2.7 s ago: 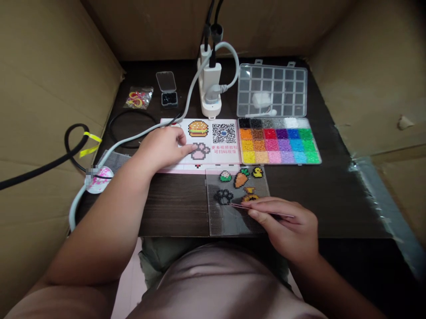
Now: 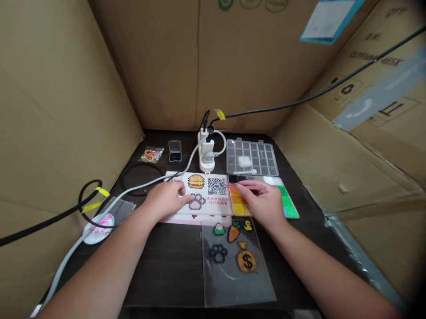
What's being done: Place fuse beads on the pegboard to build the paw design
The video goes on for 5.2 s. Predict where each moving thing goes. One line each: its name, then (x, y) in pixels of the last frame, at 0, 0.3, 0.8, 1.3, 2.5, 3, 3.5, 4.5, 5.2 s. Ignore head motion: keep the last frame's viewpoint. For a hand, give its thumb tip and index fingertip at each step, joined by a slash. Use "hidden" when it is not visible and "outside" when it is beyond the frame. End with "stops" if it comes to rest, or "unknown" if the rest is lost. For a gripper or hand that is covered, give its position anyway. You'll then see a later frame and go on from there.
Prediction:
pink tweezers: (248, 189) (256, 181) (251, 180) (249, 179) (259, 181) (262, 256) (255, 269) (258, 271) (271, 255)
right hand: (235, 182)/(236, 184) (249, 176)/(249, 177) (242, 176)/(241, 177) (243, 176)/(241, 176) (249, 174)/(250, 175) (251, 252)/(249, 258) (243, 265)/(241, 269) (246, 265)/(243, 266) (263, 250)/(265, 249)

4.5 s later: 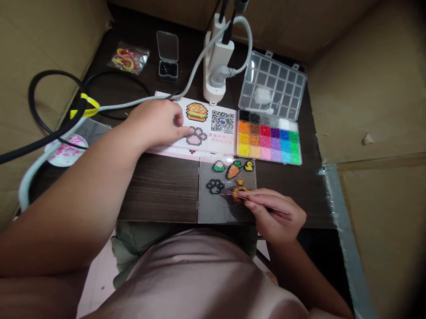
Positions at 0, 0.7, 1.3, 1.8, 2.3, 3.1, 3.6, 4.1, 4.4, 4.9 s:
pink tweezers: (258, 203) (273, 192) (286, 211) (284, 207) (285, 206) (285, 205) (286, 204) (287, 205) stops
right hand: (243, 198)/(243, 199) (266, 187)/(269, 186) (275, 205)/(277, 207) (273, 201)/(274, 203) (275, 199)/(274, 202) (273, 198)/(272, 201) (275, 198)/(273, 200) (276, 199)/(275, 203) (271, 201)/(272, 204) (270, 201)/(273, 204)

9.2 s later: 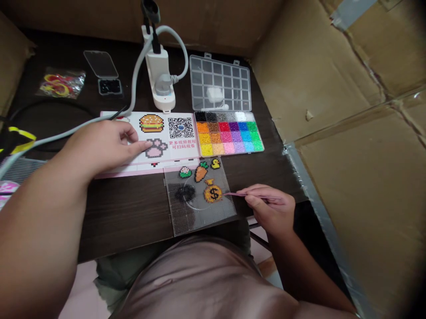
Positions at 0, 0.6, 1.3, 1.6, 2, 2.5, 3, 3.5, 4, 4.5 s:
pink tweezers: (254, 196) (256, 191) (248, 185) (248, 185) (248, 185) (247, 185) (248, 184) (250, 186) (246, 205) (244, 204)
right hand: (243, 194)/(245, 196) (244, 188)/(246, 190) (236, 181)/(235, 184) (236, 182)/(235, 185) (236, 181)/(236, 184) (236, 182)/(234, 185) (236, 182)/(235, 184) (239, 184)/(238, 186) (234, 204)/(233, 206) (232, 204)/(231, 206)

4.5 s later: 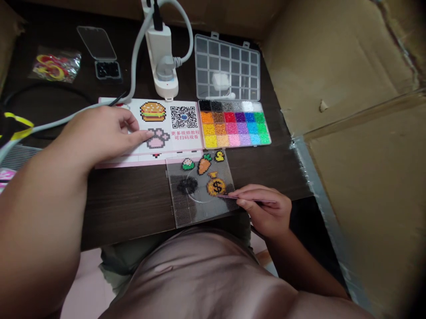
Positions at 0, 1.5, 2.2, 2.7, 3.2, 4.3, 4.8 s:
pink tweezers: (249, 198) (259, 194) (260, 194) (249, 200) (249, 199) (254, 198) (263, 195)
right hand: (235, 198)/(235, 199) (245, 192)/(246, 195) (246, 192)/(250, 195) (235, 199)/(235, 199) (235, 199)/(234, 200) (242, 198)/(242, 198) (250, 192)/(252, 193)

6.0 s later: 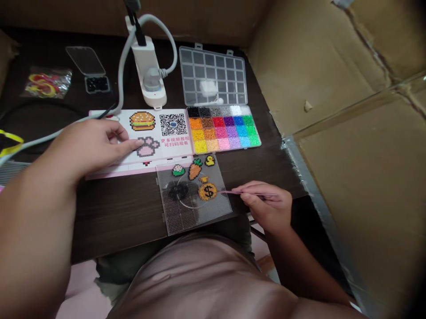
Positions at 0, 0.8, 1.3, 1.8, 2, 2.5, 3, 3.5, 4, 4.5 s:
pink tweezers: (250, 193) (249, 194) (254, 188) (282, 68) (245, 92) (237, 100) (235, 101) (236, 98) (236, 107) (235, 107)
right hand: (238, 191)/(240, 194) (236, 193)/(237, 194) (244, 189)/(249, 188) (290, 40)/(281, 76) (247, 68)/(249, 93) (241, 82)/(240, 103) (236, 85)/(240, 104) (238, 88)/(244, 103) (237, 95)/(249, 109) (233, 102)/(244, 105)

